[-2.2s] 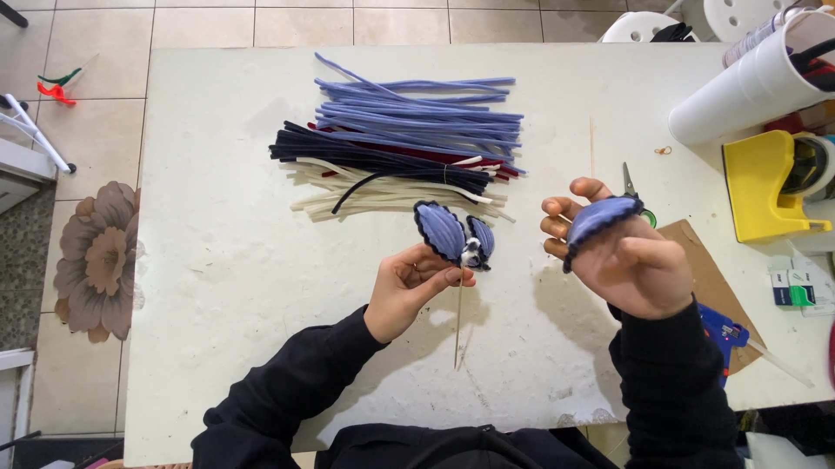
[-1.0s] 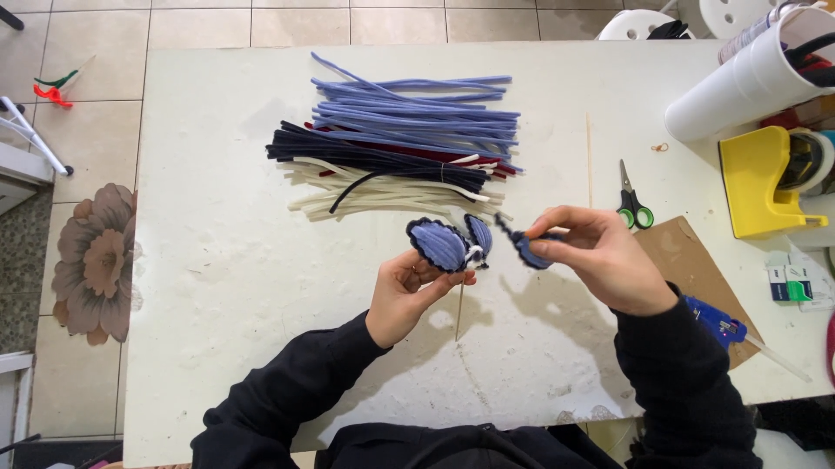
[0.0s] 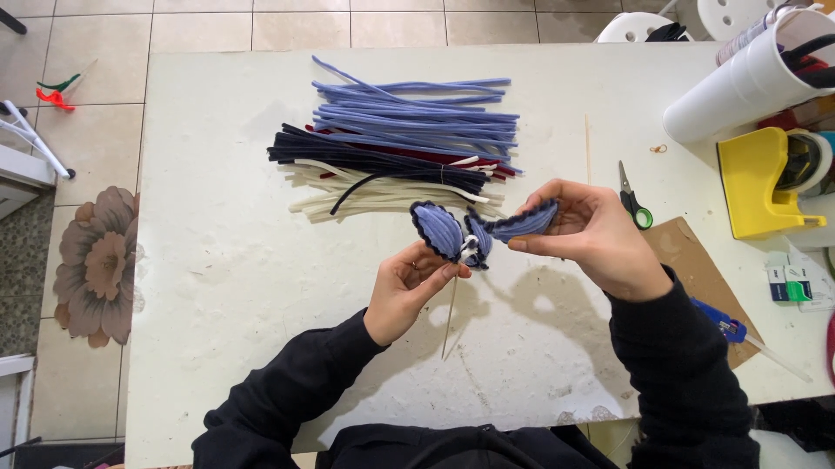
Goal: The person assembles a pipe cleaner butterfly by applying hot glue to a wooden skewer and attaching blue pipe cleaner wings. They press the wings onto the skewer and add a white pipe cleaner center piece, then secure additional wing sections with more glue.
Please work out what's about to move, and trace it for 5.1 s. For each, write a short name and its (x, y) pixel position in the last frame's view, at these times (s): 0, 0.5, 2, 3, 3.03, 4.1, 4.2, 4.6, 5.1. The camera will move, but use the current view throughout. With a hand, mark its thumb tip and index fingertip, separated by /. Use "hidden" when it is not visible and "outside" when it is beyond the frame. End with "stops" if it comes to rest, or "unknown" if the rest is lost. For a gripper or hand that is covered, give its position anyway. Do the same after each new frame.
blue pipe cleaner wing with black edge: (524, 223) (505, 228) (494, 234) (491, 235) (492, 236) (482, 229) (487, 236) (510, 241) (504, 241)
left hand: (457, 268)/(457, 255) (456, 265)/(456, 255) (455, 268)/(461, 261) (456, 273)/(461, 262) (457, 274)/(462, 263) (442, 262)/(451, 260) (448, 270)/(455, 264) (473, 280)/(479, 274) (471, 281)/(478, 283)
right hand: (513, 248)/(522, 214) (493, 244)/(499, 199) (486, 243)/(476, 217) (486, 241)/(477, 217) (486, 240)/(476, 218) (540, 339)/(532, 331) (547, 320)/(539, 301) (497, 275)/(501, 216) (496, 262)/(496, 219)

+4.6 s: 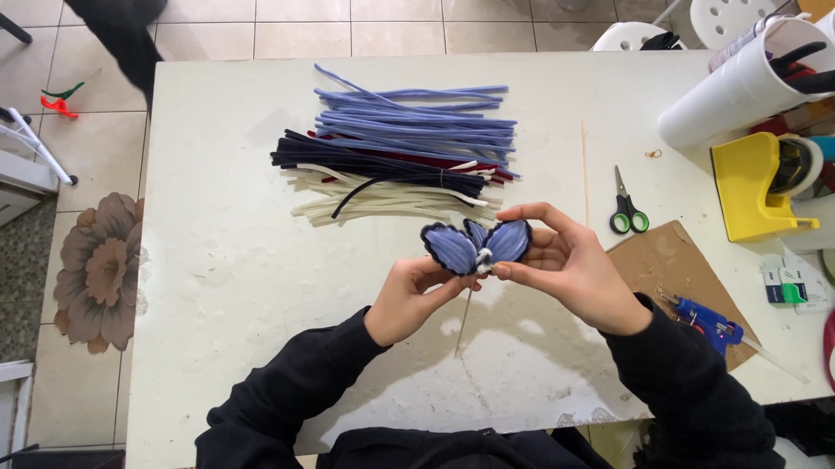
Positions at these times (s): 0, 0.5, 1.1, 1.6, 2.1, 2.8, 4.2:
wooden skewer with white center and blue wing: (470, 264) (467, 267) (468, 271) (441, 263) (438, 250) (440, 249) (481, 262)
blue pipe cleaner wing with black edge: (508, 241) (502, 241) (501, 247) (479, 242) (463, 220) (470, 225) (502, 245)
blue hot glue gun: (712, 327) (712, 327) (712, 327) (712, 327) (710, 333) (716, 328) (565, 275)
left hand: (472, 280)/(478, 274) (470, 281)/(477, 283) (467, 289)/(478, 285) (445, 280)/(456, 281) (440, 264)/(452, 261) (445, 266)/(460, 264) (485, 276)/(496, 277)
right hand: (496, 274)/(499, 217) (495, 261)/(495, 221) (495, 274)/(490, 215) (608, 316)/(594, 296) (697, 355)/(734, 373) (698, 337)/(719, 356) (555, 299)/(580, 290)

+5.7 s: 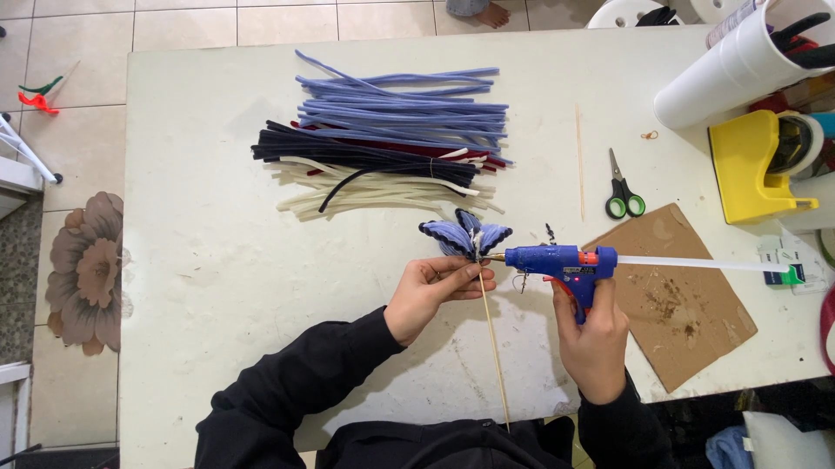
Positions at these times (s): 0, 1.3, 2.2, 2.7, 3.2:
wooden skewer with white center and blue wing: (472, 254) (388, 215) (411, 235) (454, 272) (459, 281)
blue pipe cleaner wing with black edge: (493, 236) (402, 188) (435, 201) (477, 235) (481, 232)
blue pipe cleaner wing with black edge: (449, 229) (449, 229) (513, 372) (600, 308) (533, 287)
blue hot glue gun: (565, 268) (693, 319) stops
left hand: (475, 269)/(488, 270) (396, 235)/(406, 222) (419, 259)/(429, 255) (452, 293)/(461, 286) (460, 298)/(461, 282)
right hand: (557, 291)/(587, 272) (631, 326)/(628, 319) (532, 393)/(531, 382) (567, 315)/(633, 232) (513, 285)/(557, 234)

